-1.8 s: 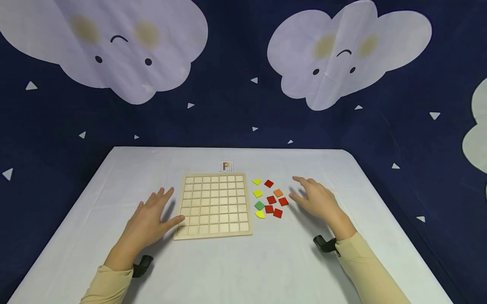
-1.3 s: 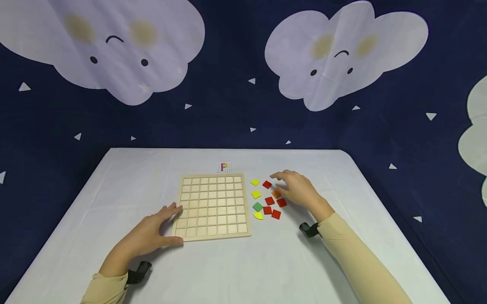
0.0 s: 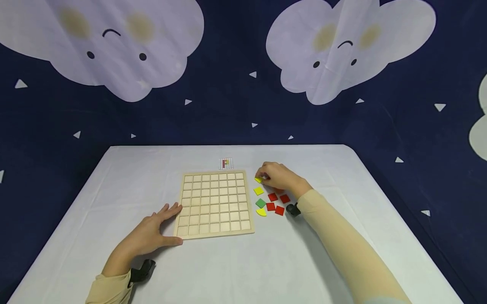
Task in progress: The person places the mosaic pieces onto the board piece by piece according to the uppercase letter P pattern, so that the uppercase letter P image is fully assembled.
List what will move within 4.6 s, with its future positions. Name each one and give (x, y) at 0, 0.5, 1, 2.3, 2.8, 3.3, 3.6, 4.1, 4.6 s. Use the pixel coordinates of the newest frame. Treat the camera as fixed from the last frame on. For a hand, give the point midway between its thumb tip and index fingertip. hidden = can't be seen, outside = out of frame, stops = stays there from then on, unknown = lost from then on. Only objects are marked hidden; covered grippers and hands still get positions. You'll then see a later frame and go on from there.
yellow quarter-circle tile: (259, 180) (259, 180) (258, 179) (229, 181) (224, 183) stops
right hand: (259, 181) (258, 182) (258, 181) (228, 183) (224, 186) stops

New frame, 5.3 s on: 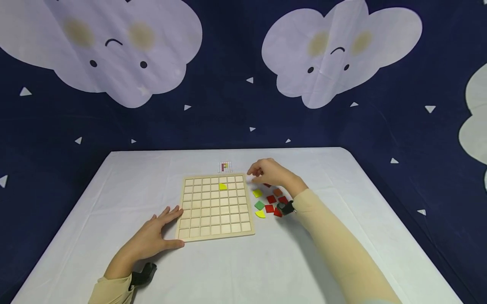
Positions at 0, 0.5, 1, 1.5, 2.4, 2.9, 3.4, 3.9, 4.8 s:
orange square tile: (277, 193) (277, 193) (277, 193) (277, 193) (277, 192) (277, 192) (268, 182) (243, 177) (215, 185)
right hand: (251, 179) (277, 190) (283, 194) (283, 195) (281, 193) (281, 194) (272, 185) (247, 179) (218, 187)

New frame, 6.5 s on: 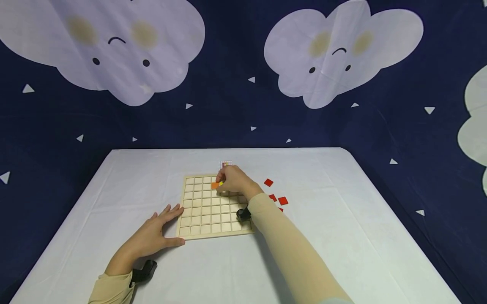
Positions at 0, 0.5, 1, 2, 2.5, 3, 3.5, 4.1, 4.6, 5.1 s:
red square tile: (269, 182) (269, 182) (269, 182) (269, 182) (269, 182) (269, 182) (269, 181) (263, 178) (248, 174) (232, 173)
right hand: (217, 188) (218, 188) (235, 175) (270, 182) (270, 184) (271, 184) (271, 184) (265, 180) (251, 176) (235, 176)

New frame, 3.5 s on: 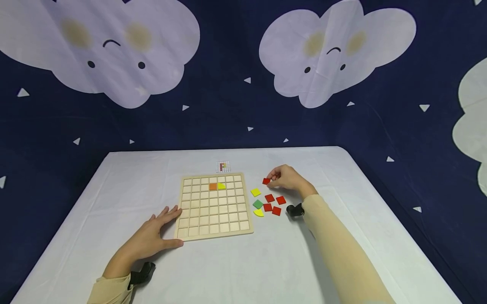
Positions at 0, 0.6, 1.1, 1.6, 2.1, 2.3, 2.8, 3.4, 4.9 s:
red square tile: (266, 181) (260, 178) (246, 174) (229, 174) (213, 179) (209, 181) (205, 185) stops
right hand: (268, 183) (262, 180) (248, 176) (232, 176) (215, 182) (211, 184) (207, 188) (206, 190) (237, 175)

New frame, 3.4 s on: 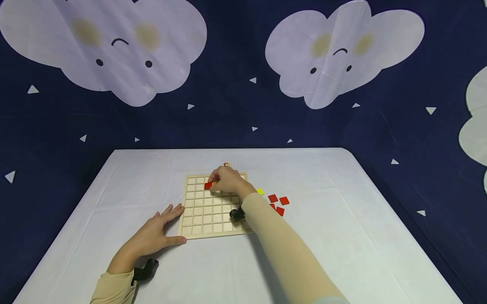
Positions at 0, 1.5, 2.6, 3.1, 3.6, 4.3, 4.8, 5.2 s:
right hand: (210, 188) (241, 175) (287, 200) stops

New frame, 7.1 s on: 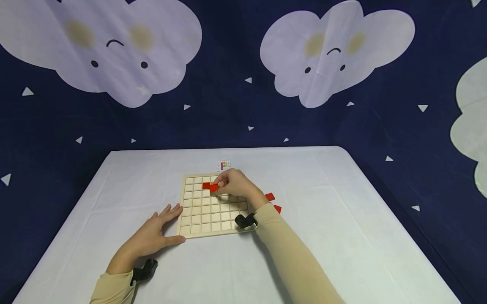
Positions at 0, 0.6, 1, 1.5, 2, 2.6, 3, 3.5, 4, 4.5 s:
red square tile: (214, 188) (206, 192) stops
right hand: (216, 190) (209, 194) (208, 194) (208, 194) (214, 183) (235, 177) (251, 180) (270, 191) (274, 199) (274, 199)

